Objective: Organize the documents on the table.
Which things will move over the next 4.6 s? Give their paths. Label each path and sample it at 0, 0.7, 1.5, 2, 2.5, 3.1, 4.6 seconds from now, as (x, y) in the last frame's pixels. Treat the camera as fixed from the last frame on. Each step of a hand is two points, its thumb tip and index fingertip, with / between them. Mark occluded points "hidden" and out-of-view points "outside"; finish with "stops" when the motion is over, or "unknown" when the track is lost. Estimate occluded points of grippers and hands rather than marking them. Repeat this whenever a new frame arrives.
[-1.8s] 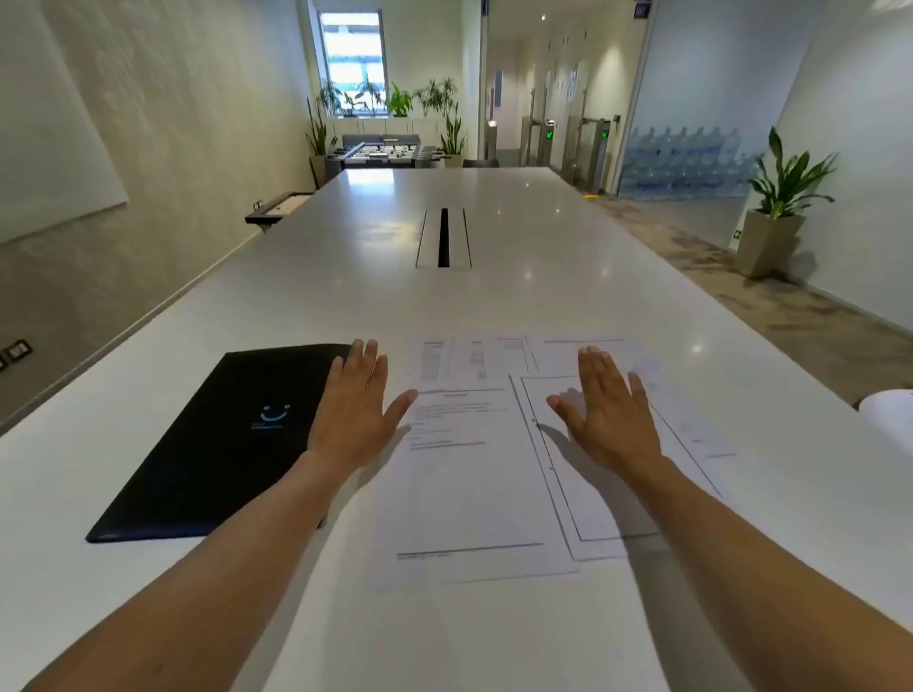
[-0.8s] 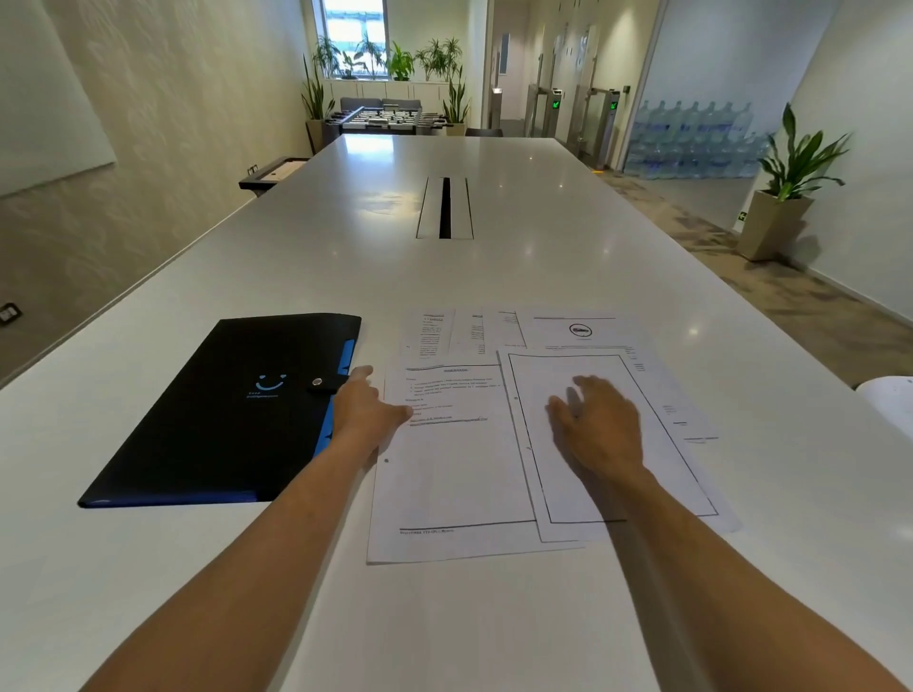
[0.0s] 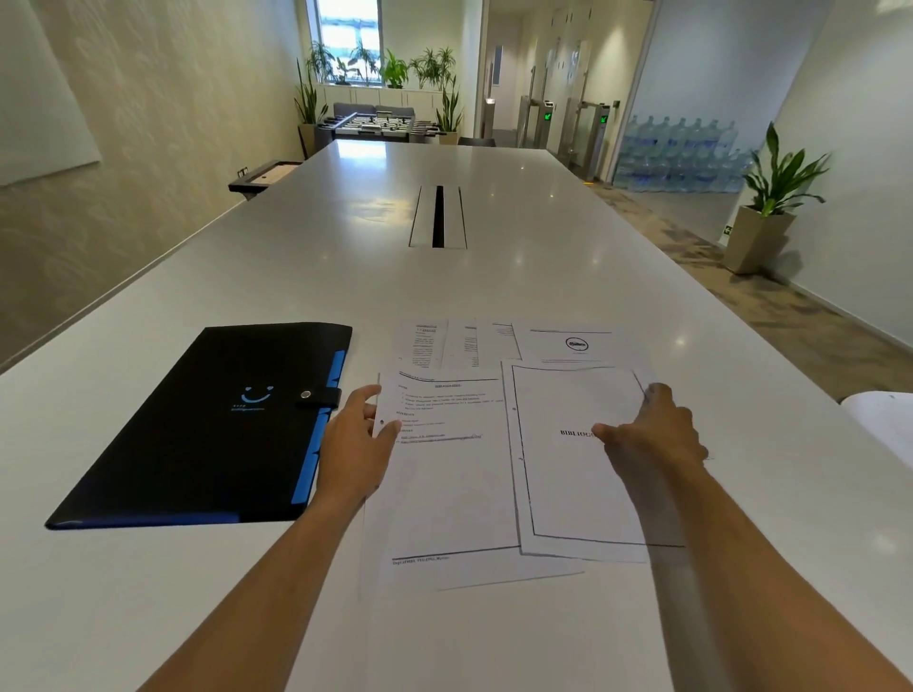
stack of white printed papers: (549, 454) (472, 481) (466, 387) (485, 339) (540, 360) (579, 396) (485, 395)
left hand: (397, 424)/(378, 385) (412, 417)/(379, 380) (411, 345)/(393, 309) (425, 363)/(388, 322) (408, 379)/(376, 355) (422, 388)/(392, 358) (447, 390)/(421, 352)
right hand: (592, 430)/(648, 399) (516, 437)/(533, 416) (531, 362)/(535, 355) (528, 385)/(557, 352) (595, 377)/(603, 357) (639, 404)/(661, 397) (537, 390)/(569, 376)

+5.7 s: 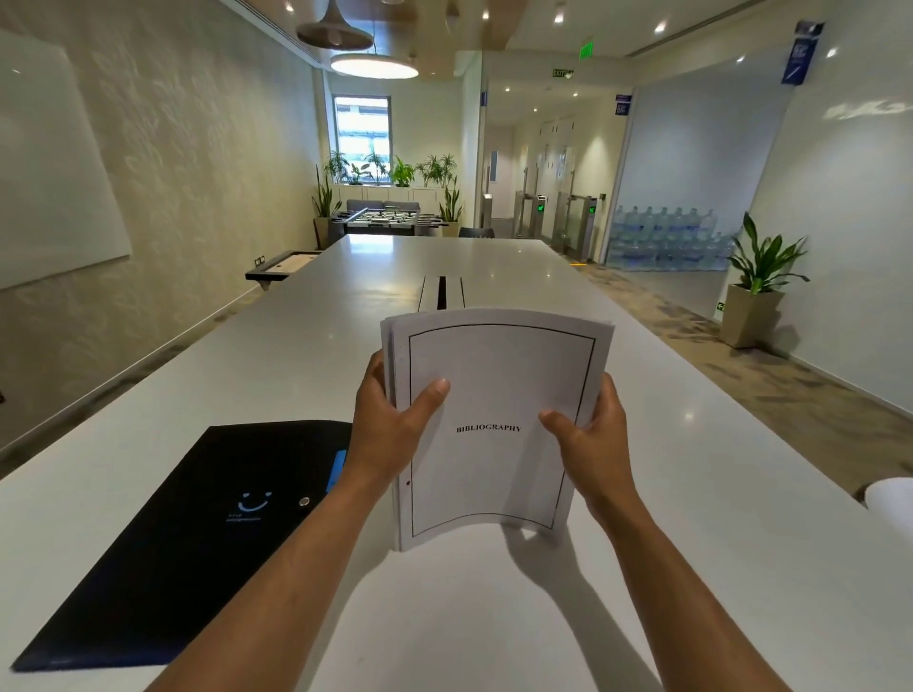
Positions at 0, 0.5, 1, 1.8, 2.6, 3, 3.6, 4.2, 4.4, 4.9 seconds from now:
stack of white printed papers: (489, 425) (489, 425) (484, 420) (492, 427) (492, 395) (512, 435) (505, 426) (486, 452) stops
left hand: (443, 380)/(413, 350) (423, 395)/(412, 365) (419, 407)/(420, 384) (446, 443)/(437, 424) (470, 432)/(445, 431) (409, 421)/(364, 408) (415, 410)/(388, 381) (407, 415)/(401, 365) (403, 412)/(393, 368) (391, 428)/(363, 388)
right hand: (545, 414)/(565, 368) (544, 425)/(569, 376) (545, 431)/(562, 392) (539, 474)/(560, 432) (551, 488)/(571, 457) (595, 483)/(606, 444) (599, 444)/(606, 409) (576, 433)/(589, 379) (583, 426)/(610, 377) (591, 447)/(609, 410)

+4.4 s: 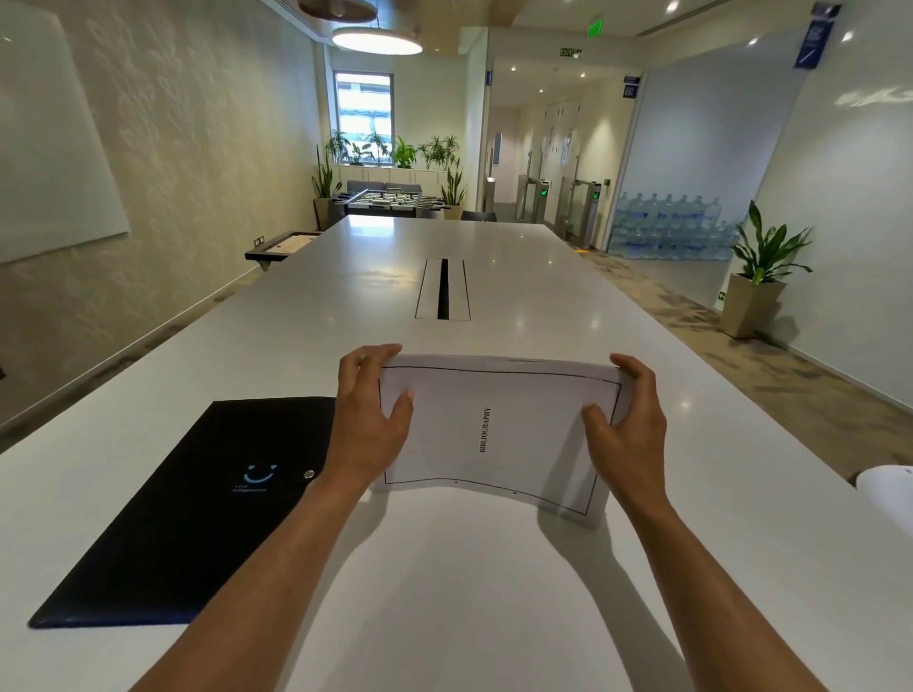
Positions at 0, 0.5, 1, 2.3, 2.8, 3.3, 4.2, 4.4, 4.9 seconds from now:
stack of white printed papers: (492, 429) (492, 431) (492, 430) (450, 385) (483, 377) (490, 400) (471, 482) (468, 494) (467, 498)
left hand: (408, 387)/(398, 344) (395, 403)/(368, 363) (388, 417)/(379, 398) (401, 398)/(353, 389) (422, 366)/(418, 347) (433, 418)/(422, 392) (419, 470)/(399, 435) (420, 485)/(400, 449) (423, 481)/(390, 456)
right hand: (586, 404)/(613, 356) (592, 425)/(611, 389) (588, 444)/(595, 420) (508, 468)/(511, 447) (549, 388)/(560, 359) (540, 440)/(545, 416) (540, 497)/(537, 470) (535, 509)/(534, 489) (535, 514)/(540, 494)

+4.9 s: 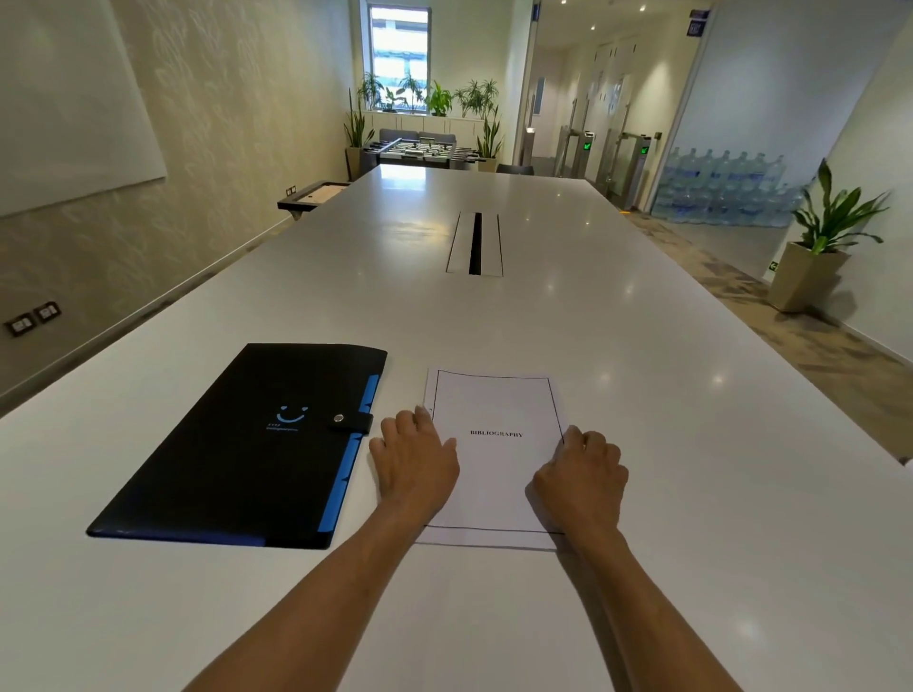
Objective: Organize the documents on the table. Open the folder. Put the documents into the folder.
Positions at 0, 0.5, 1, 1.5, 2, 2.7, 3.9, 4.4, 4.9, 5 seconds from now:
left hand: (450, 433)/(418, 407) (329, 418)/(323, 395) (318, 435)/(315, 402) (315, 440)/(311, 400) (357, 436)/(328, 402) (347, 414)/(354, 384) (289, 375)/(336, 328) (348, 418)/(341, 425) (419, 459)/(351, 445) (425, 457)/(351, 449)
right hand: (562, 473)/(568, 454) (441, 428)/(447, 403) (332, 433)/(347, 420) (325, 414)/(343, 411) (363, 413)/(375, 390) (384, 417)/(381, 405) (390, 386)/(386, 367) (448, 406)/(465, 377) (536, 438)/(574, 434) (531, 438)/(570, 435)

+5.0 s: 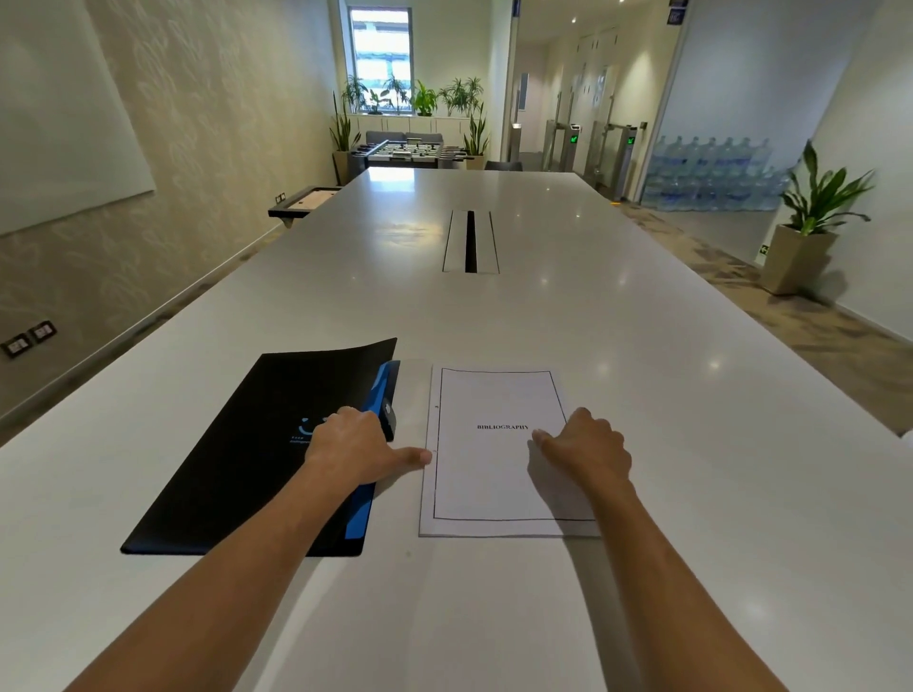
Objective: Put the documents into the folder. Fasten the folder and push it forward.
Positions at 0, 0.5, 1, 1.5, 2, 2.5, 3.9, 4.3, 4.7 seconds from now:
stack of white printed papers: (504, 445) (506, 445) (504, 442) (500, 428) (457, 398) (413, 425) (407, 516) hidden hidden
black folder with blue smiley: (288, 448) (294, 450) (295, 448) (296, 450) (282, 442) (291, 446) (341, 460) (350, 462) (350, 461)
left hand: (436, 453)/(363, 449) (436, 459)/(373, 442) (436, 458)/(373, 447) (418, 456)/(368, 452) (351, 403)/(356, 404) (365, 411)/(367, 413) (419, 407)/(423, 383) (433, 445)/(415, 410) (423, 452)/(413, 415)
right hand: (539, 429)/(576, 425) (564, 425)/(577, 431) (549, 419)/(573, 417) (556, 426)/(555, 404) (520, 387)/(518, 363) (465, 394)/(462, 373) (398, 459)/(393, 450) (440, 435)/(445, 439) (434, 444)/(438, 415)

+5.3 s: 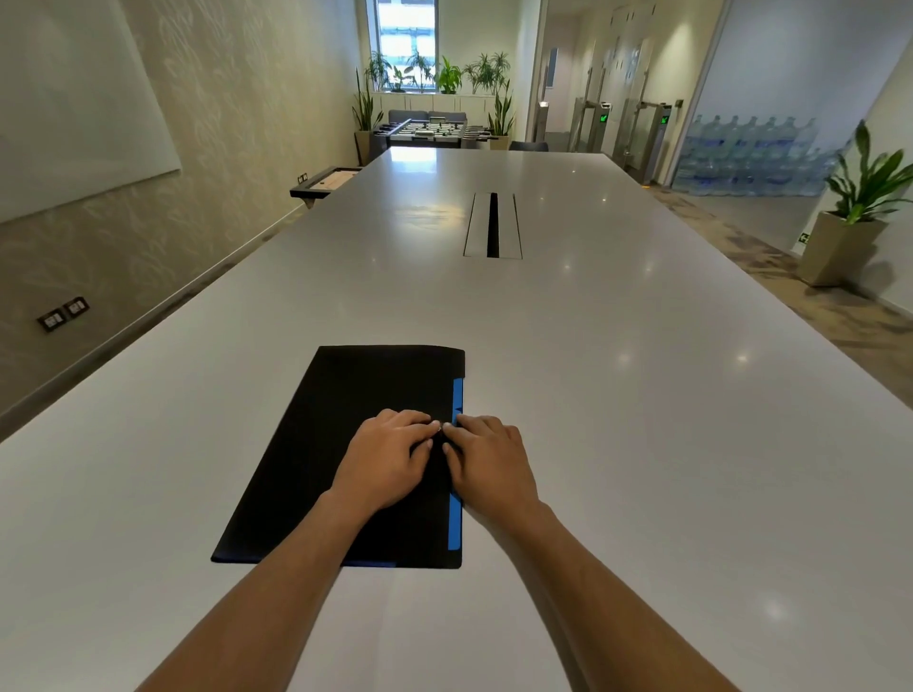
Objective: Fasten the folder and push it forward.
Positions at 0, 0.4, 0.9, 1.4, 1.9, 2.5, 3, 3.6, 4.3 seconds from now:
black folder with blue smiley: (365, 449) (364, 450) (364, 451) (367, 452) (422, 448) (449, 405) (476, 340) (442, 301) (445, 293)
left hand: (432, 436)/(438, 416) (441, 439)/(441, 418) (432, 432)/(433, 416) (369, 420)/(327, 390) (354, 406)/(344, 398) (378, 381)/(367, 373) (419, 335)/(410, 336) (402, 293)/(385, 297) (401, 286)/(370, 294)
right hand: (445, 438)/(441, 420) (441, 442)/(440, 426) (447, 440)/(451, 425) (449, 442)/(464, 437) (479, 426)/(487, 413) (496, 408)/(518, 356) (520, 351)/(540, 317) (476, 304)/(496, 288) (500, 288)/(503, 300)

